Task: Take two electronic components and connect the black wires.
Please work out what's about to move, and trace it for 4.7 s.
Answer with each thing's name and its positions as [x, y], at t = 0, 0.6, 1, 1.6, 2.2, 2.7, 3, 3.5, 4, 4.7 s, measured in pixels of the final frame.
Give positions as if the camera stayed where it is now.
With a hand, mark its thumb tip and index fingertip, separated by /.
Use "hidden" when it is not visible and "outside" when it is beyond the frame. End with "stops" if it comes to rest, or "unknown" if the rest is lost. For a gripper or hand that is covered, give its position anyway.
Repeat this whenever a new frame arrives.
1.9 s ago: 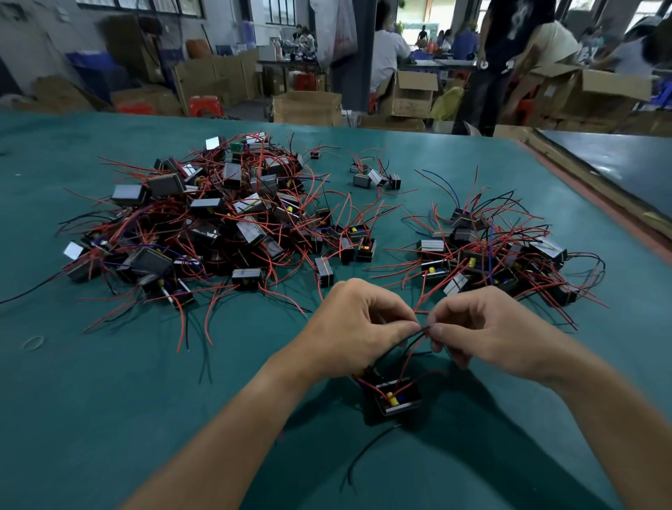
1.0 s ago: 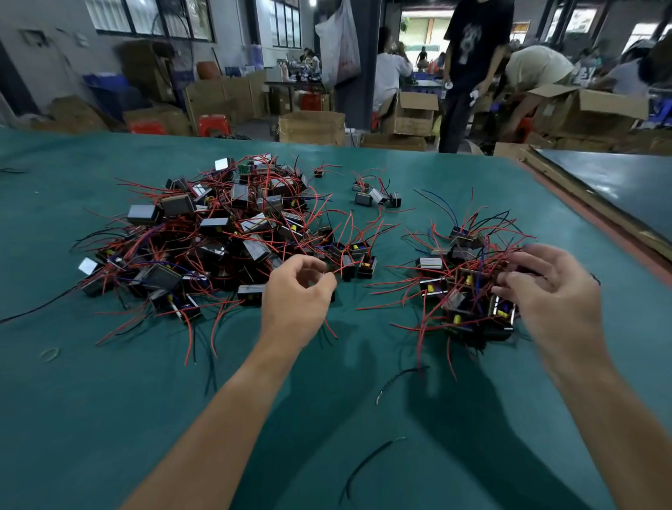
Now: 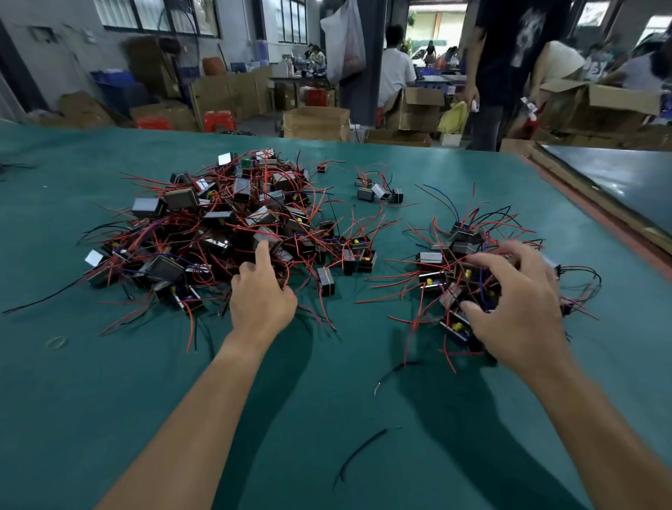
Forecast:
joined pair of black components with red wires: [464, 326] [457, 308] [457, 292] [454, 297] stops
black box component with red and black wires: hidden hidden [333, 297] [346, 316] [360, 339] [369, 368] [379, 353] [371, 345] [354, 335] [371, 354]
black box component with red and black wires: hidden hidden hidden [364, 371] [378, 371] [393, 342] [395, 337] [399, 355] [421, 377] [433, 409]
left hand: [284, 288]/[263, 241] [343, 309]/[324, 258] [347, 302]/[345, 298] [395, 347]/[374, 349] [387, 311]/[328, 332] [379, 390]/[381, 332] [382, 348]/[361, 345] [378, 353]/[366, 353] [363, 328]/[341, 326] [375, 314]/[374, 323]
right hand: [467, 303]/[471, 260] [433, 326]/[439, 318] [450, 317]/[451, 287] [404, 347]/[400, 341] [427, 331]/[426, 334] [442, 307]/[432, 287] [426, 310]/[415, 302] [398, 345]/[392, 346] [412, 339]/[448, 364] [404, 330]/[398, 327]

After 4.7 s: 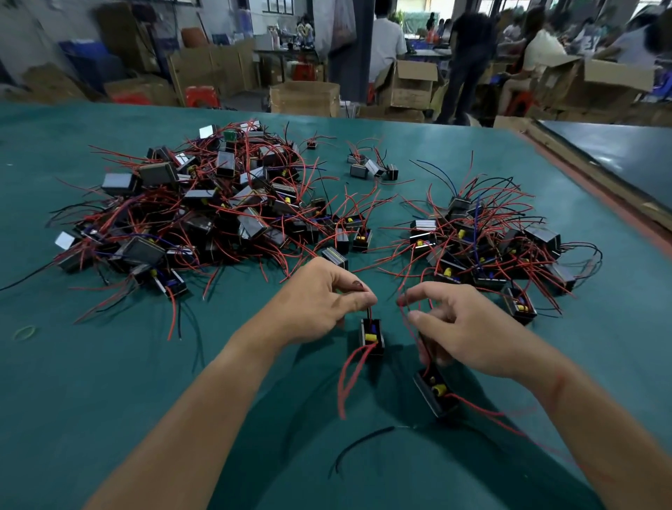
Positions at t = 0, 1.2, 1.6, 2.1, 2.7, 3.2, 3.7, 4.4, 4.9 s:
black box component with red and black wires: [372, 336] [377, 348] [375, 355] [351, 378] [375, 363] [371, 359] [375, 354] [375, 353] [392, 362]
black box component with red and black wires: [436, 391] [444, 396] [442, 392] [441, 392] [448, 404] [448, 403] [449, 404] [459, 414] [462, 411]
left hand: [373, 295]/[372, 304] [371, 291]/[381, 296] [384, 297]/[374, 301] [388, 288]/[369, 291] [400, 346]/[376, 294] [399, 316]/[388, 310] [374, 274]/[363, 293] [373, 264]/[346, 287] [387, 272]/[362, 302]
right hand: [405, 311]/[398, 308] [415, 319]/[438, 342] [409, 306]/[409, 307] [411, 302]/[406, 305] [395, 360]/[399, 332] [383, 340]/[395, 332] [398, 328]/[427, 336] [402, 337]/[432, 344] [406, 306]/[413, 328]

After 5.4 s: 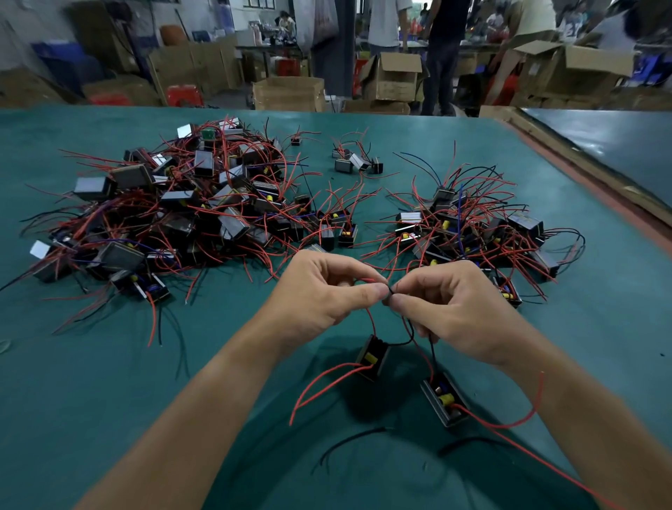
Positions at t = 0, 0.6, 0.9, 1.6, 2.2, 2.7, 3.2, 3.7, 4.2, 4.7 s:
black box component with red and black wires: [444, 400] [446, 398] [448, 406] [448, 407] [423, 391] [422, 392] [424, 408] [421, 410] [427, 405] [424, 404]
left hand: [383, 287]/[387, 290] [379, 307]/[377, 311] [373, 308]/[370, 312] [366, 276]/[348, 266] [365, 297]/[393, 279] [377, 283]/[384, 276] [378, 279]/[360, 275] [390, 287]/[378, 279] [396, 295]/[388, 302] [391, 300]/[393, 306]
right hand: [388, 298]/[391, 311] [388, 298]/[399, 312] [395, 299]/[405, 315] [400, 305]/[404, 316] [403, 287]/[390, 288] [398, 290]/[391, 294] [385, 330]/[397, 355] [394, 320]/[395, 334] [400, 308]/[392, 295] [395, 291]/[396, 297]

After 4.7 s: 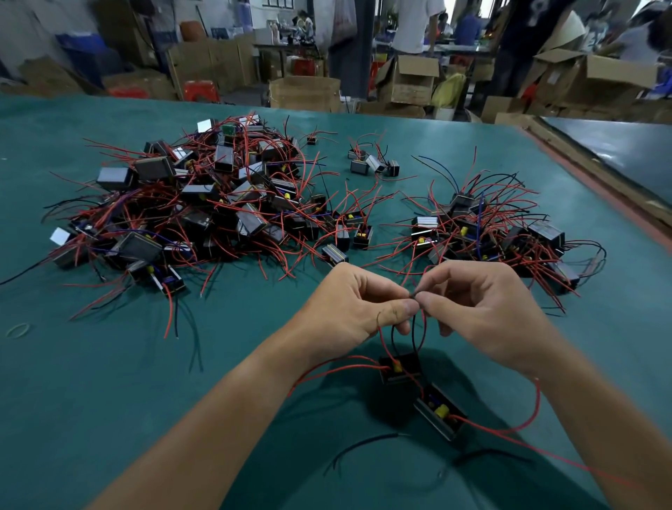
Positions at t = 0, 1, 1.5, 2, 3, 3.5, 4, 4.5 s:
black box component with red and black wires: [400, 368] [401, 369] [399, 369] [400, 370] [401, 376] [403, 385] [398, 372] [399, 374]
black box component with red and black wires: [440, 412] [447, 425] [445, 422] [444, 426] [439, 432] [452, 456] [430, 427] [426, 425]
left hand: [409, 305]/[410, 311] [412, 313]/[412, 324] [410, 312]/[406, 326] [409, 319]/[405, 331] [406, 332]/[406, 341] [417, 336]/[418, 344] [408, 321]/[409, 330] [410, 324]/[404, 330]
right hand: [414, 295]/[415, 302] [411, 301]/[416, 303] [412, 319]/[406, 311] [414, 322]/[410, 316] [410, 324]/[416, 336] [424, 337]/[426, 348] [408, 329]/[415, 324] [406, 342]/[413, 318]

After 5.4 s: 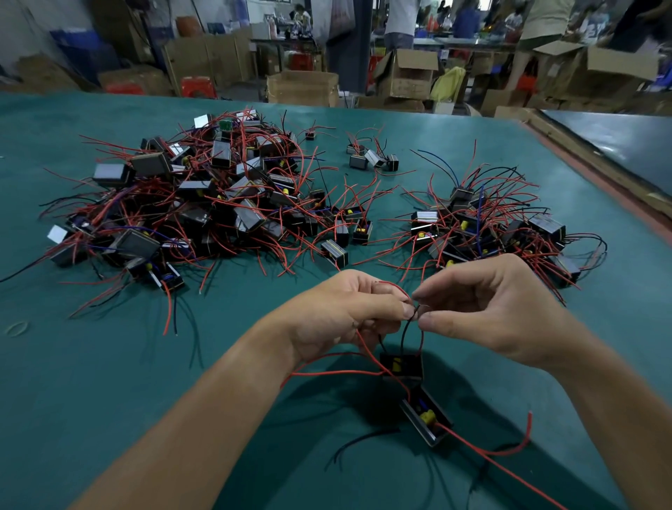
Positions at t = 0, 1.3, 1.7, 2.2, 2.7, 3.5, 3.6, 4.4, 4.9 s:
black box component with red and black wires: [425, 416] [428, 413] [428, 416] [429, 417] [429, 417] [427, 412] [427, 412] [440, 433] [436, 425]
left hand: [408, 314]/[408, 319] [418, 310]/[433, 327] [420, 322]/[434, 330] [420, 306]/[435, 328] [413, 307]/[420, 320] [407, 299]/[417, 315] [404, 299]/[412, 316] [414, 314]/[424, 331] [409, 308]/[413, 325]
right hand: [425, 327]/[416, 308] [421, 304]/[417, 297] [432, 298]/[428, 293] [422, 303]/[423, 304] [423, 315]/[419, 301] [418, 290]/[426, 304] [418, 290]/[419, 303] [413, 298]/[421, 291] [416, 306]/[411, 312]

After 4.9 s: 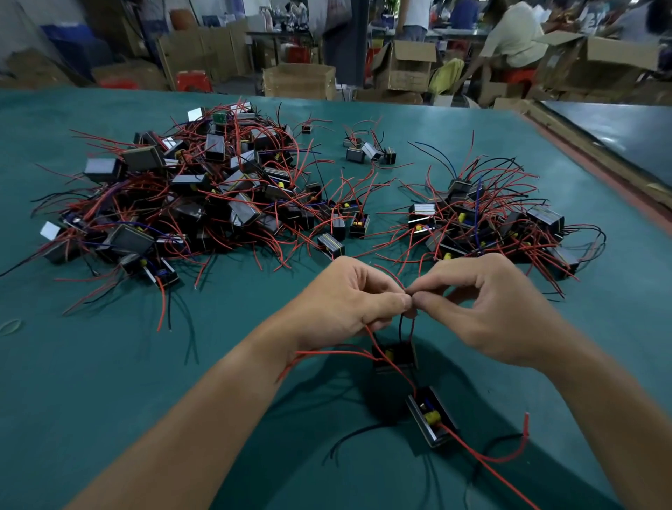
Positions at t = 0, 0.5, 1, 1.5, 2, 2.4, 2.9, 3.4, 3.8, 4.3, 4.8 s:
left hand: [404, 300]/[408, 316] [413, 311]/[409, 329] [410, 303]/[411, 323] [413, 304]/[410, 327] [412, 309]/[413, 330] [410, 302]/[409, 323] [408, 298]/[406, 319] [411, 302]/[414, 323] [413, 304]/[413, 328] [409, 304]/[406, 326] [418, 312]/[420, 328]
right hand: [411, 298]/[406, 304] [418, 307]/[432, 326] [414, 302]/[418, 309] [420, 316]/[413, 304] [414, 306]/[412, 299] [416, 293]/[408, 298] [421, 303]/[411, 293] [417, 312]/[410, 299] [415, 319]/[412, 307] [415, 328]/[408, 304] [408, 288]/[428, 324]

